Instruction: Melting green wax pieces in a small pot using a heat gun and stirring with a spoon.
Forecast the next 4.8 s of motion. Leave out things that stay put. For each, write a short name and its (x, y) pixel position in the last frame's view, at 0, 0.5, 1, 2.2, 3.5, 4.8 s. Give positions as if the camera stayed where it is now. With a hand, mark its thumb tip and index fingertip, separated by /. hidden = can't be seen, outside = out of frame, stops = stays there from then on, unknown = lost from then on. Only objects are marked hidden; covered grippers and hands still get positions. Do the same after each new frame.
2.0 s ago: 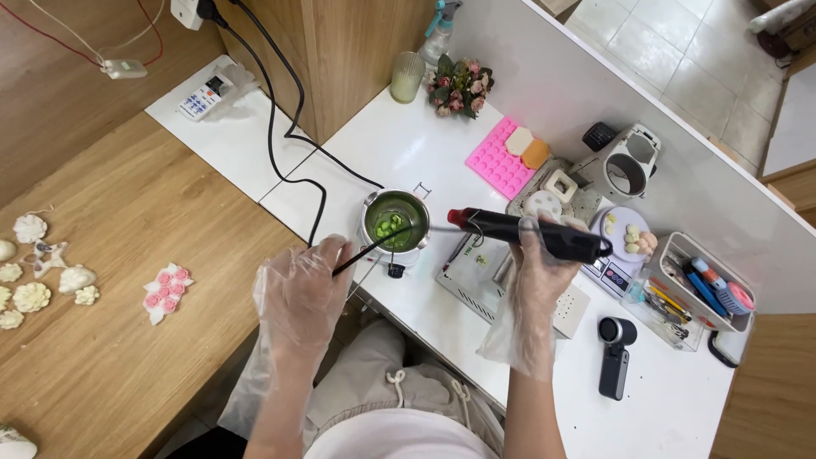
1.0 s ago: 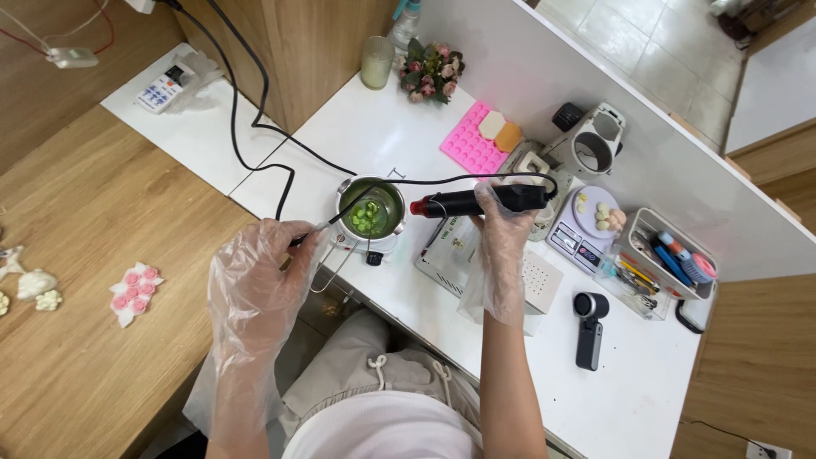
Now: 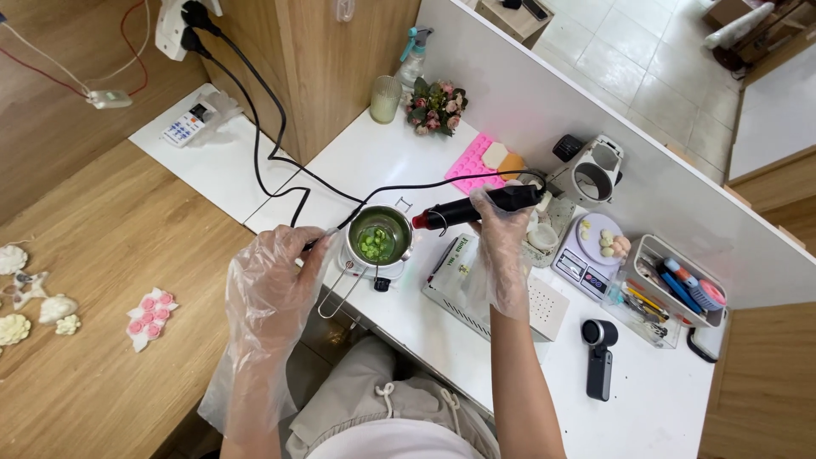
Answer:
black heat gun with red nozzle: (478, 207) (475, 189) (447, 163) (350, 145) (335, 153) (335, 194)
left hand: (327, 241)/(320, 234) (320, 232)/(312, 228) (300, 229)/(293, 225) (248, 245)/(237, 250) (248, 247)/(239, 253) (244, 252)/(236, 255)
right hand: (476, 195)/(508, 186) (470, 175)/(503, 163) (434, 153)/(466, 136) (333, 145)/(344, 120) (319, 162)/(318, 116) (318, 213)/(317, 173)

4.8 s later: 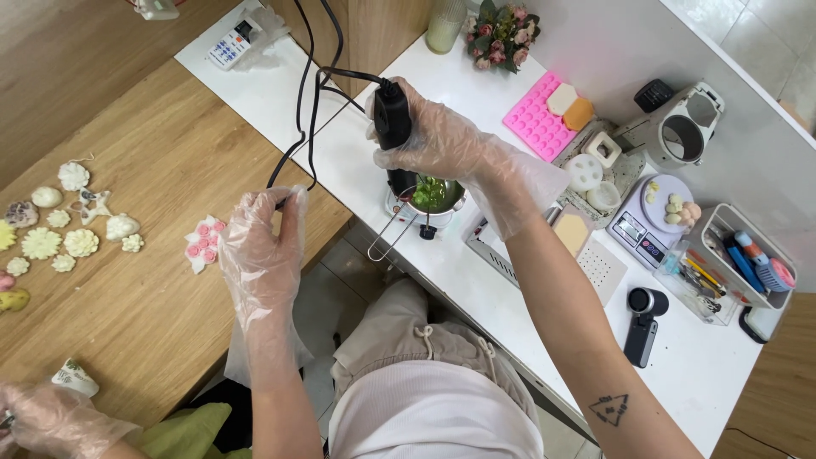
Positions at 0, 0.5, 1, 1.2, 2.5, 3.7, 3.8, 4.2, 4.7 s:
black heat gun with red nozzle: (395, 138) (391, 271) (394, 272) (408, 274) (532, 225) (544, 207) (540, 213) (533, 222) (538, 221)
left hand: (298, 194)/(290, 197) (269, 214)/(259, 214) (276, 214)/(267, 213) (277, 215)/(268, 215) (406, 184)/(399, 176) (414, 177)/(407, 170) (413, 178)/(406, 170) (407, 178)/(398, 172) (404, 178)/(396, 172)
right hand: (376, 158)/(378, 111) (399, 293)/(362, 286) (410, 297)/(366, 289) (410, 300)/(382, 290) (535, 219)/(575, 218) (542, 203)/(582, 197) (539, 208)/(581, 200) (533, 217)/(569, 208) (535, 219)/(575, 211)

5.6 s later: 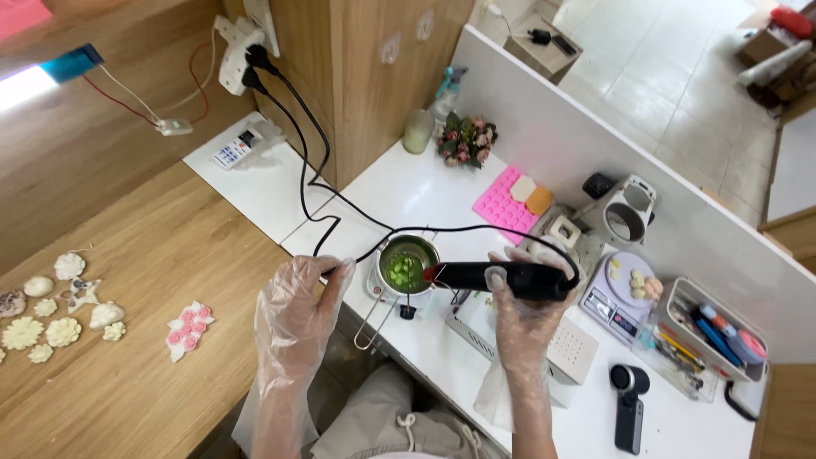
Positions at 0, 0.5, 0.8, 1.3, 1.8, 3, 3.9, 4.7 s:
black heat gun with red nozzle: (497, 278) (457, 247) (451, 237) (463, 232) (483, 245) (369, 231) (256, 259) (246, 244)
left hand: (346, 271)/(335, 265) (322, 268)/(310, 265) (310, 268)/(299, 268) (303, 267)/(293, 268) (311, 272)/(300, 270) (245, 270)/(304, 245) (271, 295)/(251, 277) (263, 279)/(239, 299)
right hand: (492, 280)/(542, 261) (449, 252)/(499, 218) (433, 245)/(500, 214) (451, 241)/(521, 223) (463, 251)/(541, 241) (330, 315)/(327, 324) (304, 316)/(270, 307) (451, 285)/(456, 263)

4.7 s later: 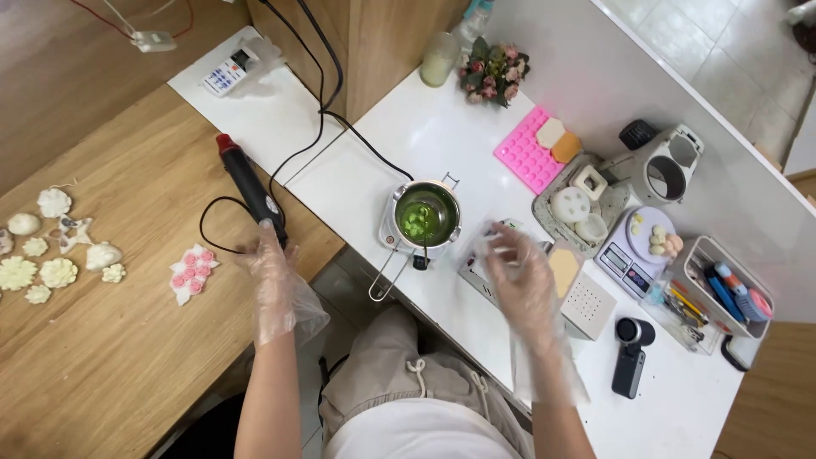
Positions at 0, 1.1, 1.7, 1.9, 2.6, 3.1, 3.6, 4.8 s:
thin metal stirring spoon: (426, 229) (437, 222) stops
left hand: (268, 225)/(241, 244) (383, 257)/(396, 275) stops
right hand: (480, 253)/(487, 230) (447, 212)/(440, 218) (449, 215)/(443, 219) (439, 215)/(436, 217) (452, 212)/(446, 217) (458, 216)/(455, 217) (451, 213)/(450, 217) (454, 208)/(455, 211)

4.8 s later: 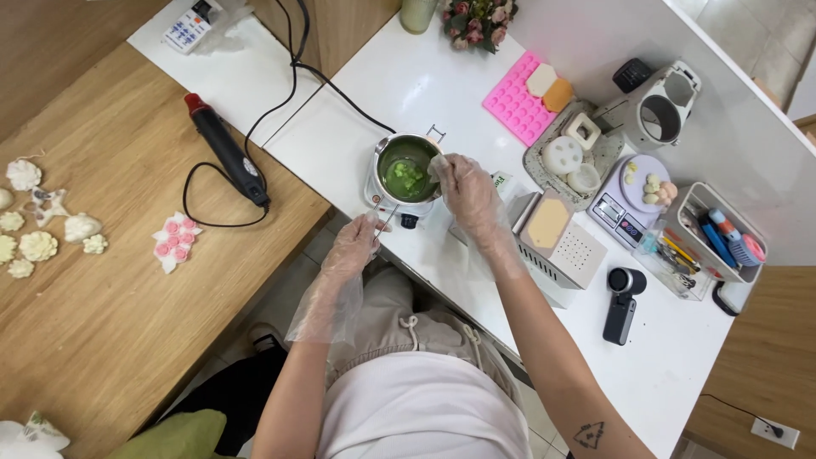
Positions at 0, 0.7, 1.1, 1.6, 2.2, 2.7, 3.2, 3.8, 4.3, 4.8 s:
thin metal stirring spoon: (426, 172) (425, 174) (423, 173) (422, 172) (424, 166) (416, 165) (413, 158) (412, 162) (415, 159) (423, 162)
right hand: (442, 159)/(443, 163) (441, 162)/(441, 169) (442, 161)/(440, 170) (434, 159)/(435, 172) (435, 146)/(436, 165) (424, 142)/(429, 162) (415, 149)/(422, 153) (411, 151)/(421, 164) (416, 148)/(426, 160) (429, 147)/(433, 164)

